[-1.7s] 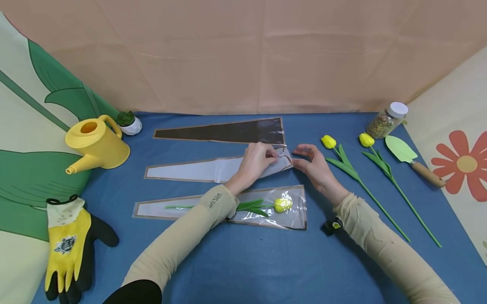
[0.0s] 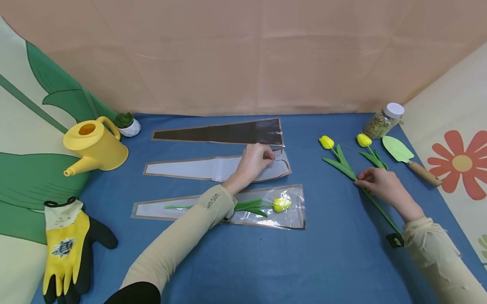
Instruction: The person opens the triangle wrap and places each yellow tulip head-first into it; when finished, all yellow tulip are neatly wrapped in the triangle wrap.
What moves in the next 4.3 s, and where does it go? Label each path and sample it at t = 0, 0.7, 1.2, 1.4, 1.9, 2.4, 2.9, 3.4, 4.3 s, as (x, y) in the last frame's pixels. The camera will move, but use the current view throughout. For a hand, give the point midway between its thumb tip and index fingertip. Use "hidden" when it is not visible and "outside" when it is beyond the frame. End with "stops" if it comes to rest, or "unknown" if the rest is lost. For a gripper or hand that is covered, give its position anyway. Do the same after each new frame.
yellow tulip: (357, 181) (356, 180) (356, 170) (357, 166) (361, 156) (365, 146) (351, 146) (339, 150) (333, 152)
right hand: (353, 182) (352, 183) (352, 174) (352, 171) (354, 159) (355, 148) (343, 148) (331, 152) (324, 154)

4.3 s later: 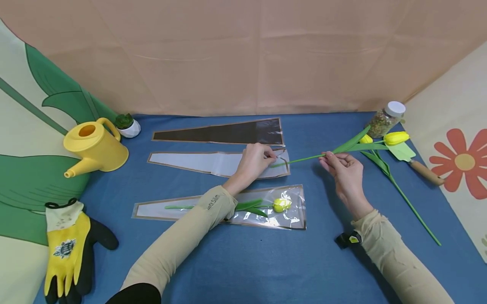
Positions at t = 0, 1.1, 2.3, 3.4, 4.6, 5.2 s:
yellow tulip: (333, 152) (324, 153) (302, 157) (295, 151) (286, 155) (287, 156)
right hand: (325, 154) (316, 155) (294, 158) (290, 150) (282, 155) (286, 157)

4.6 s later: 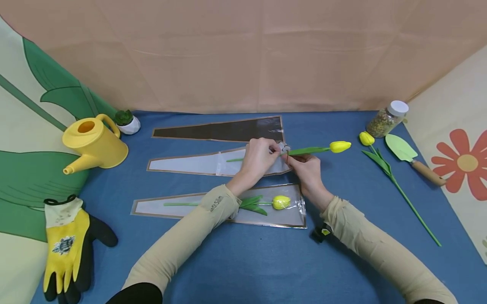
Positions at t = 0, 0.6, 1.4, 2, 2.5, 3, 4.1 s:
yellow tulip: (287, 154) (288, 154) (279, 155) (276, 157) (276, 159) stops
right hand: (283, 154) (287, 156) (283, 160) (304, 162) (315, 159) (313, 157) (311, 154)

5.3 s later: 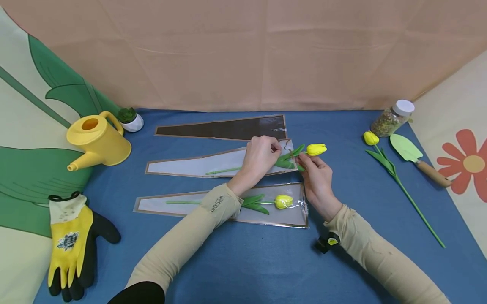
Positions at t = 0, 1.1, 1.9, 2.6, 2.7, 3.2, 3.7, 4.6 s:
yellow tulip: (266, 163) (257, 164) (258, 164) (257, 165) (258, 165) (249, 164) (236, 162) (228, 163)
right hand: (297, 153) (290, 158) (300, 153) (308, 156) (307, 155) (300, 155) (290, 158) (281, 159)

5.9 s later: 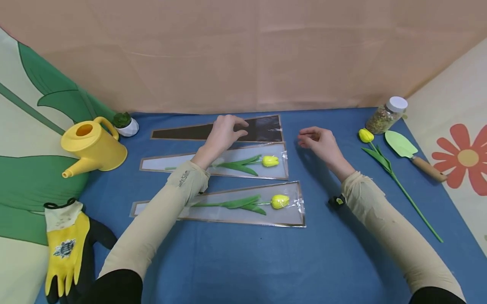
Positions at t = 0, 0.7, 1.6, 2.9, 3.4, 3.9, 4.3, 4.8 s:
dark brown triangular flower wrap: (224, 131) (224, 131) (222, 130) (221, 130) (221, 131) (216, 132) (215, 137) (217, 133)
left hand: (245, 131) (262, 121) (268, 127) (268, 128) (267, 128) (262, 126) stops
right hand: (297, 135) (285, 124) (281, 122) (272, 125) (273, 125) (274, 126) (277, 125) (281, 127)

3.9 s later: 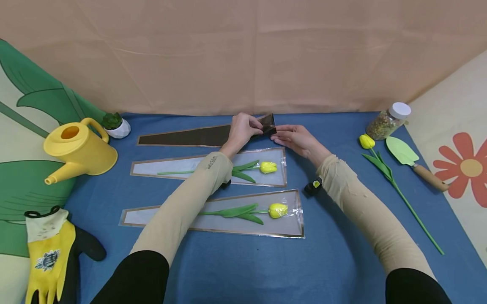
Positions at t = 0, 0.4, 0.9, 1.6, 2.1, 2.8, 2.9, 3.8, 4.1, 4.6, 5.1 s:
yellow tulip: (393, 183) (393, 183) (393, 183) (393, 183) (393, 182) (386, 181) (384, 178) (377, 129) (361, 122) (348, 115) (329, 119)
right hand: (273, 129) (276, 128) (280, 130) (373, 155) (392, 184) (381, 184) (381, 183) (367, 130) (355, 122) (343, 114) (324, 119)

